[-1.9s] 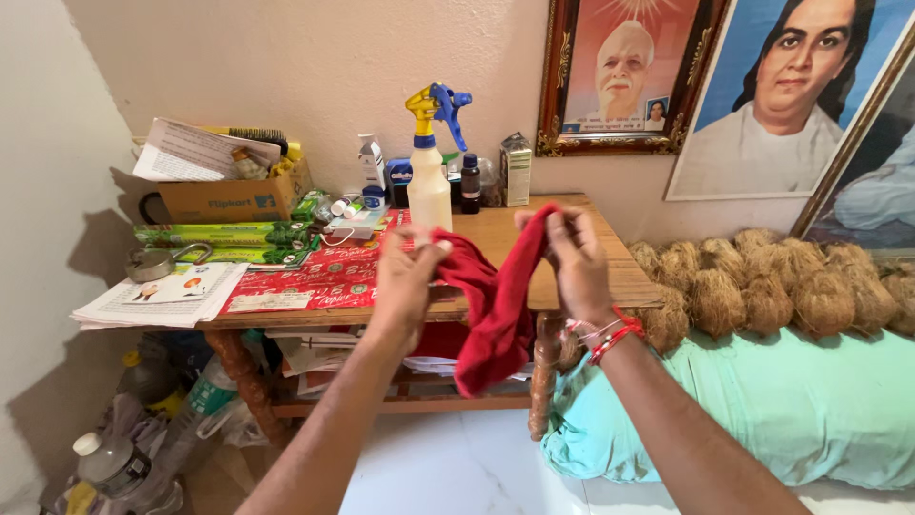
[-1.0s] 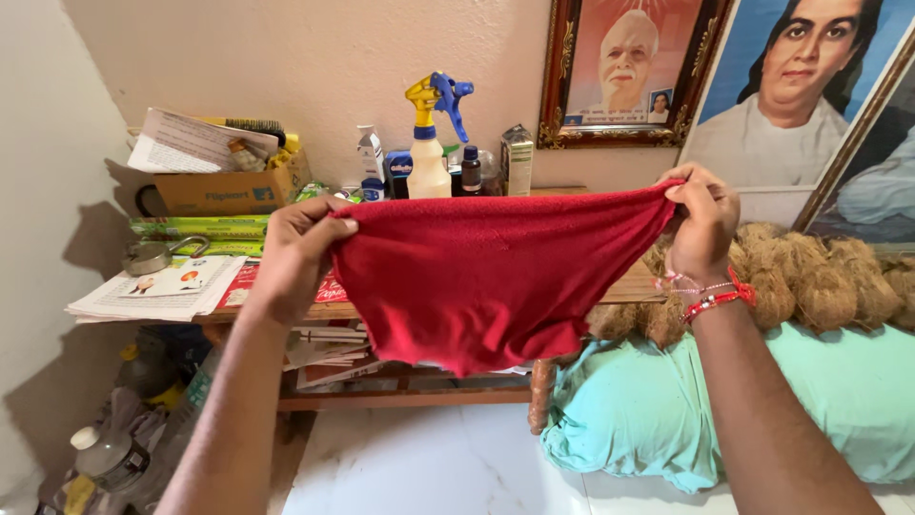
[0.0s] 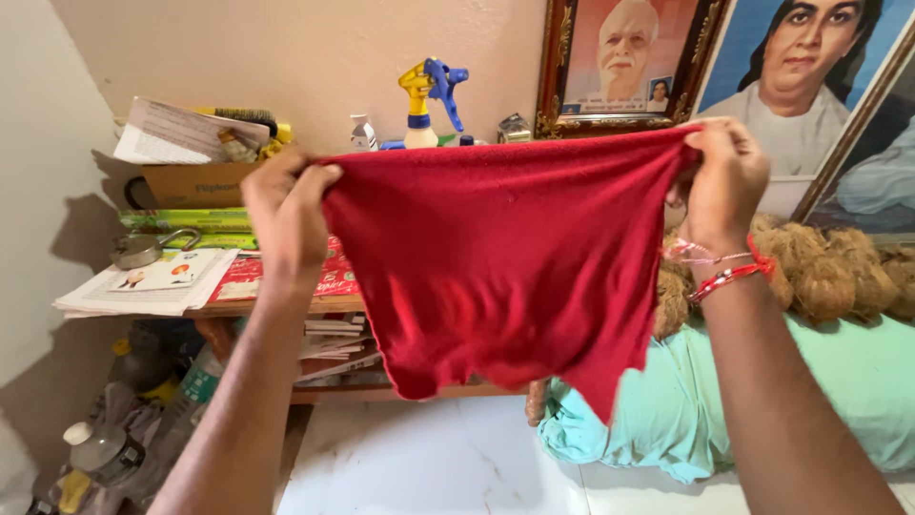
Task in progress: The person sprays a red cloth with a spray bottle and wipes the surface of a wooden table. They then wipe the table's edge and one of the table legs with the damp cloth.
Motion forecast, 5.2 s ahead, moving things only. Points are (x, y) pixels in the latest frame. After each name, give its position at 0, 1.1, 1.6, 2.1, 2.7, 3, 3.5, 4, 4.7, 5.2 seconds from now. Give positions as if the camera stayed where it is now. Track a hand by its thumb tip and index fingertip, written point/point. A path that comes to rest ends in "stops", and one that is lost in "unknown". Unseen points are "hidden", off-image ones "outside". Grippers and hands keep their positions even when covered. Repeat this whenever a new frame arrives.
red cloth: (500, 257) (501, 284) (481, 286) (508, 246) (546, 297) (531, 204) (535, 289) (518, 300) (516, 319) (520, 288)
left hand: (327, 162)/(335, 179) (420, 254)/(410, 243) (409, 238)/(410, 243) (424, 205)/(454, 187) (486, 187)/(486, 189) (500, 138)/(504, 117) (498, 168)/(498, 172) (496, 254)/(491, 236) (487, 285)/(468, 259) (485, 245)/(476, 234)
right hand: (703, 131)/(694, 134) (577, 236)/(576, 227) (540, 256)/(546, 238) (527, 240)/(525, 219) (560, 182)/(545, 179) (567, 121)/(564, 108) (566, 177)/(549, 163) (570, 242)/(544, 240) (546, 280)/(544, 243) (552, 241)/(553, 234)

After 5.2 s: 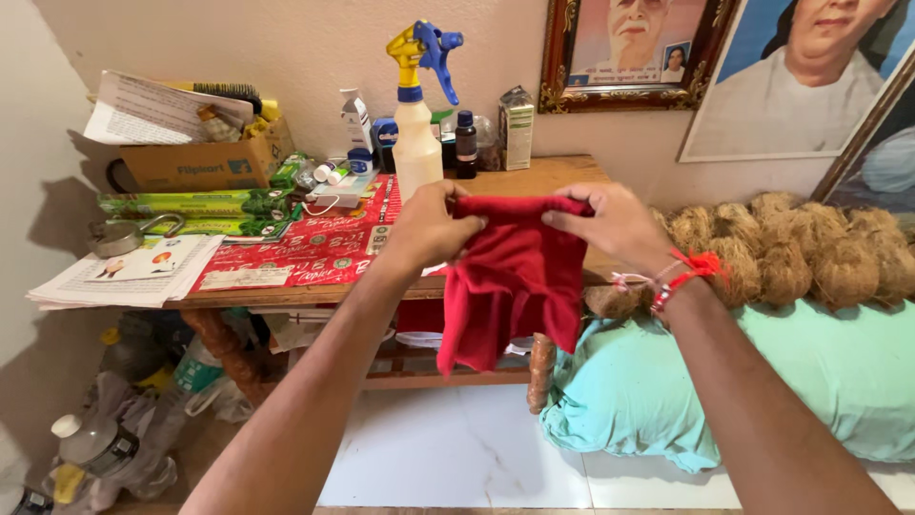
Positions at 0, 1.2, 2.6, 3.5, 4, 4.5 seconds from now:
red cloth: (515, 272) (508, 256) (467, 228) (372, 230) (383, 236) (389, 239)
left hand: (476, 225)/(467, 213) (450, 273)/(474, 241) (456, 238)/(434, 197) (335, 190)/(373, 201) (348, 192)/(377, 197) (362, 195)/(384, 201)
right hand: (550, 221)/(551, 212) (556, 266)/(546, 245) (497, 254)/(506, 228) (487, 244)/(485, 245) (457, 213)/(460, 189) (444, 221)/(457, 183)

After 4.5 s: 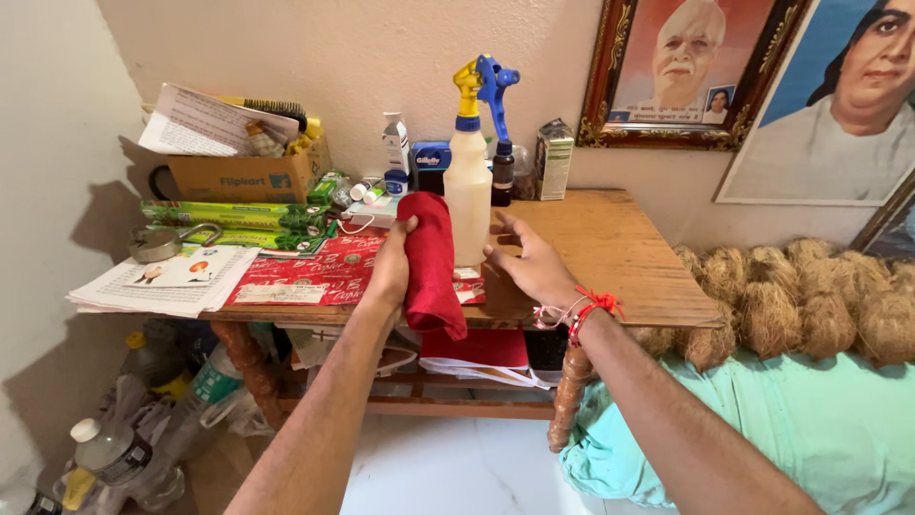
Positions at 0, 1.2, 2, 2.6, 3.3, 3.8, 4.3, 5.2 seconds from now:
spray bottle with yellow and blue trigger: (467, 176) (525, 192) (544, 205) (611, 239) (592, 315) (577, 331) (559, 337) (559, 339)
left hand: (408, 219)/(428, 226) (407, 215)/(430, 224) (410, 213)/(424, 211) (416, 212)/(418, 200) (426, 219)/(425, 205) (421, 212)/(423, 197) (419, 212)/(423, 201) (421, 212)/(429, 203)
right hand: (487, 250)/(500, 212) (502, 231)/(534, 209) (520, 123)/(517, 107) (581, 117)/(555, 134) (540, 215)/(522, 249) (516, 236)/(522, 278) (530, 226)/(507, 268) (536, 220)/(524, 279)

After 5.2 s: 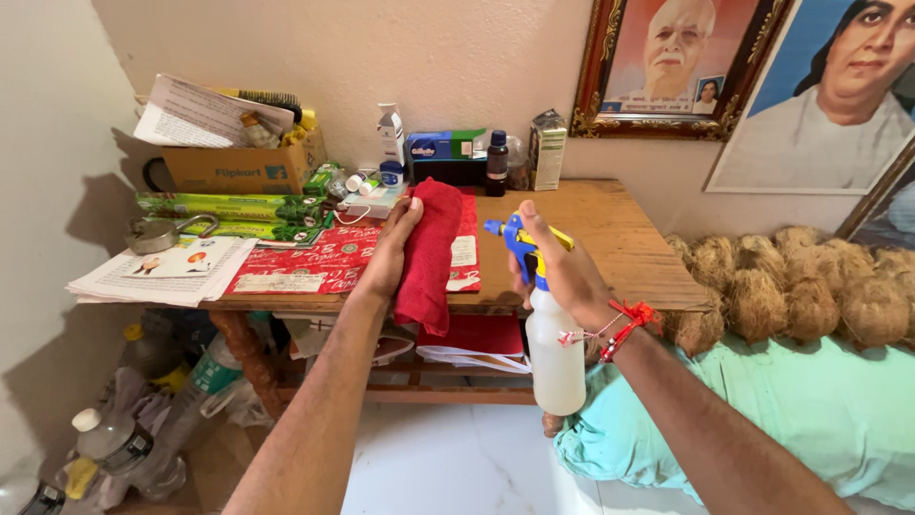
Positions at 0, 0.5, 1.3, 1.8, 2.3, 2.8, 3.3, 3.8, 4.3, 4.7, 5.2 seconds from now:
spray bottle with yellow and blue trigger: (552, 322) (548, 320) (545, 324) (549, 329) (549, 333) (547, 333) (543, 328) (538, 325) (538, 334) (537, 336) (540, 342)
right hand: (529, 207)/(517, 265) (534, 206)/(522, 258) (531, 208)/(519, 258) (531, 218)/(506, 263) (531, 213)/(518, 265) (532, 211)/(518, 265) (553, 205)/(526, 252) (571, 215)/(524, 251) (569, 220)/(531, 246) (564, 217)/(531, 256) (555, 211)/(521, 269)

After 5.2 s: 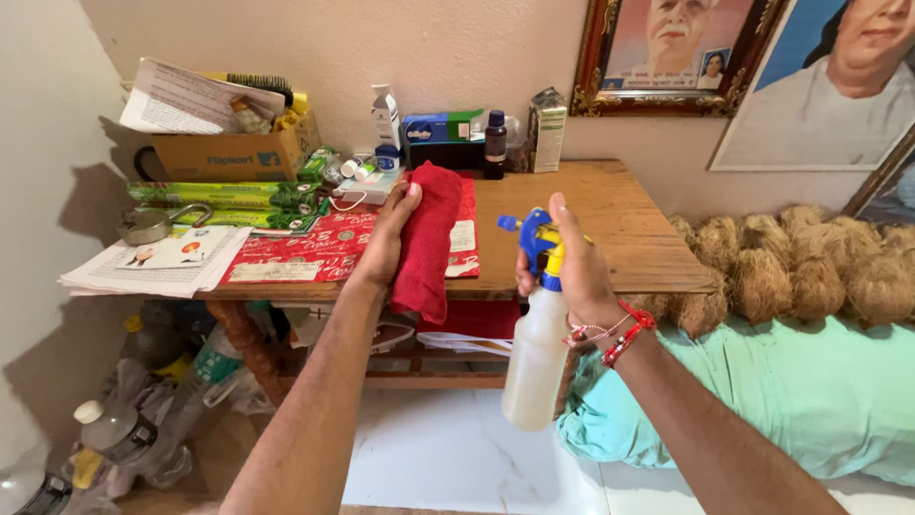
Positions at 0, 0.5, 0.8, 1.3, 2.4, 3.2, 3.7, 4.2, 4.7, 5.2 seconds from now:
spray bottle with yellow and blue trigger: (540, 326) (540, 333) (541, 332) (532, 328) (544, 337) (533, 336) (518, 329) (516, 325) (541, 320) (586, 224)
left hand: (413, 188)/(417, 177) (413, 190)/(423, 177) (414, 187)/(420, 177) (417, 189)/(422, 176) (416, 188)/(424, 176) (417, 187)/(431, 184) (415, 187)/(425, 177) (416, 190)/(427, 181) (420, 186)/(434, 188) (393, 180)/(402, 177)
right hand: (556, 192)/(521, 253) (553, 196)/(520, 250) (550, 196)/(520, 257) (553, 211)/(520, 242) (562, 221)/(525, 250) (526, 213)/(508, 265) (538, 207)/(503, 239) (537, 209)/(506, 239) (554, 185)/(521, 232) (580, 67)/(537, 126)

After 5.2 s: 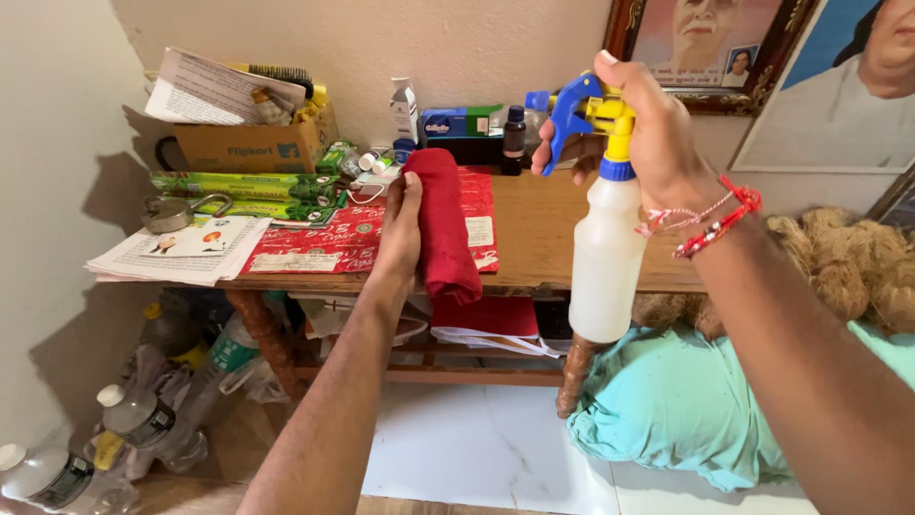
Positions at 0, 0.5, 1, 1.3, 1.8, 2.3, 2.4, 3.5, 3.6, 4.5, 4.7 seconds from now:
red cloth: (445, 226) (441, 224) (454, 175) (470, 175) (473, 178) (488, 193) (491, 193) (483, 213) (480, 216) (439, 230) (441, 233)
spray bottle with yellow and blue trigger: (609, 222) (617, 185) (610, 191) (614, 192) (621, 192) (621, 194) (622, 195) (622, 194) (625, 191) (561, 150) (554, 153)
left hand: (410, 174)/(419, 171) (405, 174)/(407, 171) (419, 116)/(432, 111) (439, 113)/(453, 119) (443, 114)/(455, 118) (452, 117)/(476, 128) (454, 120)/(480, 130) (450, 144)/(495, 167) (450, 151)/(499, 181) (405, 189)/(453, 200) (404, 190)/(449, 204)
right hand: (609, 60)/(561, 120) (558, 58)/(542, 114) (529, 107)/(523, 148) (543, 97)/(535, 142) (568, 93)/(546, 107) (563, 100)/(547, 117) (563, 103)/(545, 116) (573, 95)/(556, 107) (579, 83)/(558, 95) (542, 78)/(572, 63) (535, 96)/(557, 94)

